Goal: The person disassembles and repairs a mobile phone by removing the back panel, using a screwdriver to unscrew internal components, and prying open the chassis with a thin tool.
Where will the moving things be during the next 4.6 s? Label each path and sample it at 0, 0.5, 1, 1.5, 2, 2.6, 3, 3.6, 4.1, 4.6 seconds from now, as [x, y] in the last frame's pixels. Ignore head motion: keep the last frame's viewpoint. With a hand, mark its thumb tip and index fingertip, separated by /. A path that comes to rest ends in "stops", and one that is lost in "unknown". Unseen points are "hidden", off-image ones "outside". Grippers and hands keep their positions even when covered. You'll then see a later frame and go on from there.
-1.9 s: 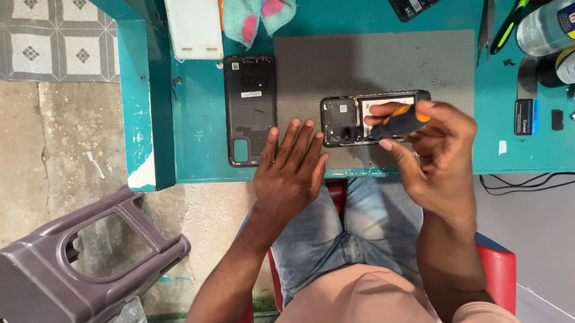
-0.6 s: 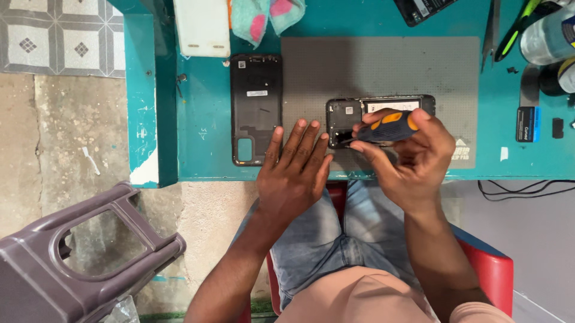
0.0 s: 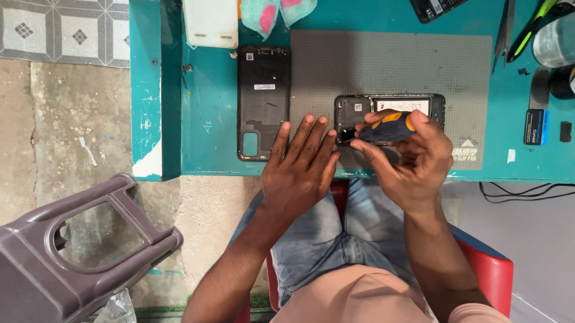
black and orange screwdriver: [385, 128] [372, 127] [362, 125] [360, 129] [362, 125] [368, 125] [366, 122] [362, 127] [369, 123] [363, 128]
right hand: [357, 146]/[414, 112] [347, 146]/[395, 113] [341, 147]/[375, 110] [362, 137]/[365, 117] [363, 143]/[379, 112] [350, 146]/[382, 108] [344, 147]/[381, 103] [353, 157]/[379, 113] [353, 143]/[381, 107] [358, 153]/[372, 114]

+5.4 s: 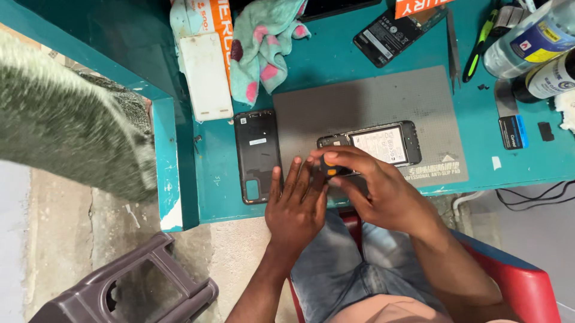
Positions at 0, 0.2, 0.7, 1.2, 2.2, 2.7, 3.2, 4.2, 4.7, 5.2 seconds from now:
black and orange screwdriver: [332, 167] [337, 165] [334, 164] [338, 163] [342, 136] [335, 140] [334, 139] [330, 145] [327, 142] [325, 146]
right hand: [332, 186]/[332, 156] [331, 179]/[337, 150] [338, 182]/[338, 150] [329, 182]/[335, 146] [333, 156]/[353, 121] [328, 157]/[344, 125] [326, 157]/[340, 125] [335, 151]/[335, 125] [333, 158]/[331, 127] [320, 170]/[325, 129]

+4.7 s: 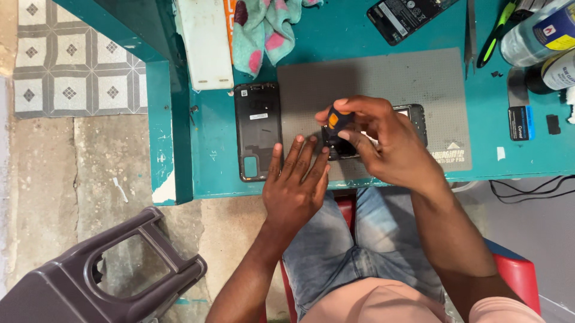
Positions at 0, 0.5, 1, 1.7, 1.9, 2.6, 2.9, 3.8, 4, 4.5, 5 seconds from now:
black and orange screwdriver: [337, 120] [335, 124] [337, 119] [335, 116] [332, 124] [335, 117] [336, 115] [335, 117] [340, 105] [368, 73] [402, 64]
right hand: [342, 138]/[344, 104] [328, 149]/[338, 104] [327, 139]/[341, 97] [325, 142]/[334, 98] [335, 138]/[334, 104] [327, 140]/[343, 96] [323, 144]/[342, 97] [330, 143]/[339, 94] [329, 134]/[348, 83] [351, 97]/[390, 43] [372, 87]/[435, 37]

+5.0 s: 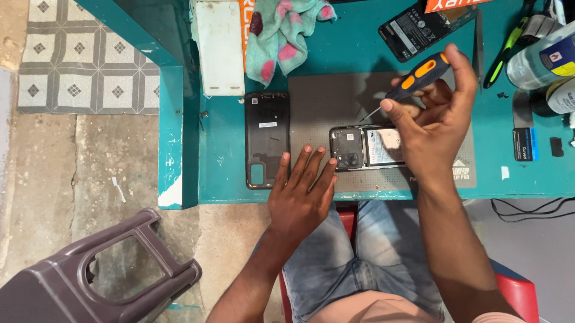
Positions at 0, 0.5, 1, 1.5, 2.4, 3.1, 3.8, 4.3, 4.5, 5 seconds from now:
black and orange screwdriver: [411, 83] [411, 81] [419, 119] [420, 122] [417, 114] [391, 122] [432, 113] [445, 98] stops
right hand: [381, 102]/[446, 58] [381, 102]/[443, 58] [392, 130]/[459, 104] [391, 133]/[456, 110] [387, 133]/[449, 100] [375, 133]/[417, 98] [406, 124]/[471, 96] [434, 115]/[450, 74] [417, 123]/[421, 106] [348, 171]/[354, 156]

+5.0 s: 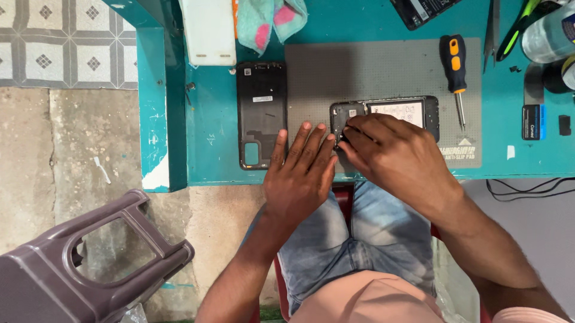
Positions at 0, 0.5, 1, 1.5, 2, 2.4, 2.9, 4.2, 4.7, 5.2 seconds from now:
opened Samsung phone with white battery: [386, 112] [386, 112] [386, 112] [383, 124] [392, 126] [368, 122] [368, 125] [368, 140] stops
left hand: [334, 159]/[331, 136] [333, 159]/[332, 137] [334, 158]/[332, 137] [332, 156]/[327, 132] [327, 142]/[313, 111] [329, 144]/[323, 123] [330, 142]/[326, 126] [363, 133]/[363, 108] [367, 138]/[364, 110] [367, 138]/[362, 106]
right hand: [347, 149]/[353, 133] [346, 149]/[352, 133] [349, 145]/[354, 136] [370, 152]/[365, 82] [366, 149]/[362, 81] [363, 151]/[353, 65] [357, 160]/[342, 88] [389, 114]/[390, 73] [387, 122]/[380, 103] [383, 124]/[383, 96]

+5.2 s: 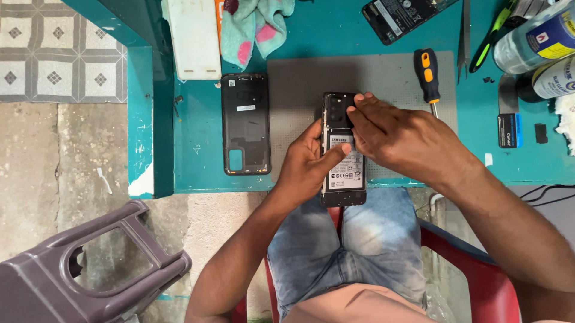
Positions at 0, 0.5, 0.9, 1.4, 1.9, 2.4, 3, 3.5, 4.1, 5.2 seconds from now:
opened Samsung phone with white battery: [344, 149] [343, 150] [344, 148] [351, 152] [349, 155] [327, 139] [332, 143] [337, 143] [338, 146] [338, 148]
long metal tweezers: [464, 37] [464, 37] [464, 37] [464, 37] [464, 37] [464, 37] [496, 20] [429, 28] [475, 45] [429, 43]
left hand: [347, 148]/[344, 118] [348, 148]/[345, 119] [347, 148]/[344, 122] [348, 160]/[348, 131] [344, 168]/[344, 147] [325, 137]/[327, 110] [333, 137]/[332, 121] [340, 143]/[338, 125] [341, 148]/[340, 132] [337, 146]/[338, 126]
right hand: [361, 134]/[358, 108] [366, 133]/[359, 109] [363, 130]/[360, 104] [377, 131]/[386, 102] [386, 141]/[395, 110] [476, 62]/[478, 55] [496, 49]/[494, 30] [413, 50]/[410, 39] [401, 85]/[411, 73] [389, 81]/[396, 77]

